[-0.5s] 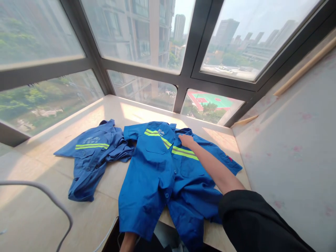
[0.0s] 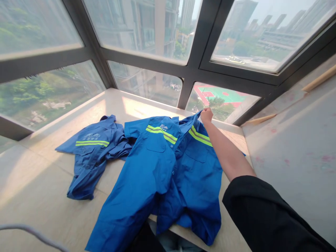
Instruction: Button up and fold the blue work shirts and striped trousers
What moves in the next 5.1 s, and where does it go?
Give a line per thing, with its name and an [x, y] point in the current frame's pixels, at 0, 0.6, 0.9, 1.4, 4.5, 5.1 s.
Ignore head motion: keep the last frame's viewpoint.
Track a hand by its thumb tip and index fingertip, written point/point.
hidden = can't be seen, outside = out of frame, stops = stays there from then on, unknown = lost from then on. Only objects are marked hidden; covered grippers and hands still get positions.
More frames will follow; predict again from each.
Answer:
bright blue work shirt with yellow stripes: [172, 170] [175, 165] [176, 167] [181, 162] [185, 161] [184, 163]
right hand: [203, 113]/[204, 110] [193, 155]/[195, 146] [198, 164]/[200, 155] [205, 162]/[206, 154] [191, 142]/[189, 135] [191, 162]/[189, 153]

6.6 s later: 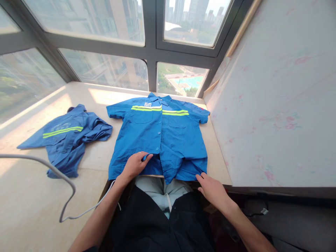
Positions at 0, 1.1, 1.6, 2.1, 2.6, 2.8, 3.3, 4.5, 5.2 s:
left hand: [152, 156]/[151, 158] [162, 154]/[163, 162] [160, 181]/[164, 164] [125, 175]/[110, 162] [121, 173]/[109, 166] [120, 172]/[114, 168] [113, 170]/[107, 166] [104, 188]/[104, 174] [157, 161]/[157, 152]
right hand: [200, 187]/[197, 182] [208, 168]/[205, 165] [196, 174]/[191, 164] [172, 170]/[165, 168] [171, 178]/[167, 168] [171, 174]/[167, 162] [169, 141]/[173, 134] [164, 148]/[166, 142] [162, 173]/[162, 165]

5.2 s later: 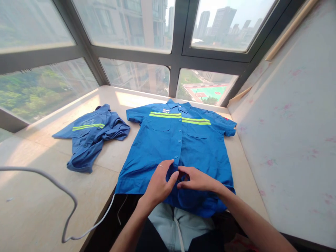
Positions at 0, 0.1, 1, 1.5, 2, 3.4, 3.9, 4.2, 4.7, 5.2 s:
left hand: [172, 172]/[172, 161] [182, 175]/[177, 160] [190, 187]/[195, 186] [181, 200]/[187, 181] [175, 190]/[182, 187] [176, 186]/[177, 187] [178, 187]/[179, 188] [179, 184]/[180, 185] [179, 183]/[181, 184] [179, 174]/[180, 175]
right hand: [177, 188]/[177, 178] [180, 197]/[177, 176] [214, 184]/[214, 182] [220, 172]/[216, 169] [216, 179]/[216, 179] [190, 187]/[192, 190] [185, 192]/[184, 180] [186, 187]/[179, 182] [187, 183]/[184, 183] [183, 179]/[181, 174]

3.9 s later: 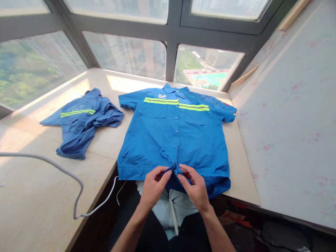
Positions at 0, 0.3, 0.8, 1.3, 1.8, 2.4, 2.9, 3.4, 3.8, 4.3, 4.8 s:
left hand: [171, 172]/[173, 173] [173, 169]/[174, 170] [172, 168]/[175, 169] [172, 160]/[174, 160] [169, 158]/[173, 161] [172, 167]/[176, 167] [171, 165]/[176, 166] [172, 163]/[174, 165] [172, 167]/[172, 169] [174, 168]/[175, 166] [166, 167]/[170, 164]
right hand: [179, 176]/[179, 165] [180, 172]/[173, 167] [181, 168]/[178, 168] [177, 164]/[175, 160] [178, 161]/[178, 158] [179, 166]/[172, 155] [177, 170]/[179, 167] [181, 166]/[181, 168] [180, 172]/[179, 175] [177, 170]/[178, 164] [175, 187]/[168, 174]

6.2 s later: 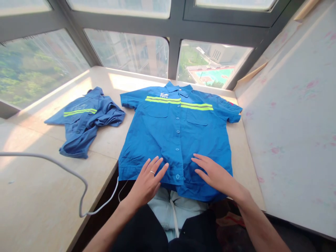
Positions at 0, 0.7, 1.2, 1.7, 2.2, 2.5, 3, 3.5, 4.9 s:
left hand: [158, 179]/[168, 166] [134, 177]/[143, 162] [119, 181]/[129, 171] [145, 184]/[149, 170] [166, 186]/[168, 187] [163, 176]/[166, 178] [166, 178]/[168, 177] [166, 178]/[169, 177] [160, 180]/[157, 186]
right hand: [196, 170]/[190, 159] [193, 165]/[190, 150] [198, 165]/[196, 150] [195, 165]/[193, 153] [171, 191]/[169, 182] [172, 181]/[168, 177] [173, 176]/[169, 177] [174, 176]/[170, 178] [213, 168]/[208, 165]

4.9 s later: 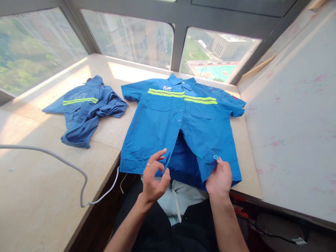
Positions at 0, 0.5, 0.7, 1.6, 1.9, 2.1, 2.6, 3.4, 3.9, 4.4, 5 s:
left hand: [166, 168]/[162, 174] [161, 166]/[161, 172] [184, 179]/[184, 181] [176, 163]/[173, 154] [176, 162]/[171, 171] [178, 162]/[176, 173] [183, 171]/[181, 180] [174, 174]/[170, 177] [180, 170]/[179, 172] [184, 168]/[182, 167] [184, 169]/[182, 166]
right hand: [216, 159]/[211, 156] [245, 172]/[237, 165] [246, 176]/[238, 170] [183, 167]/[177, 159] [188, 156]/[177, 144] [185, 156]/[170, 150] [197, 152]/[187, 150] [183, 178]/[187, 154] [198, 165]/[191, 158] [188, 164]/[183, 156] [187, 164]/[181, 162]

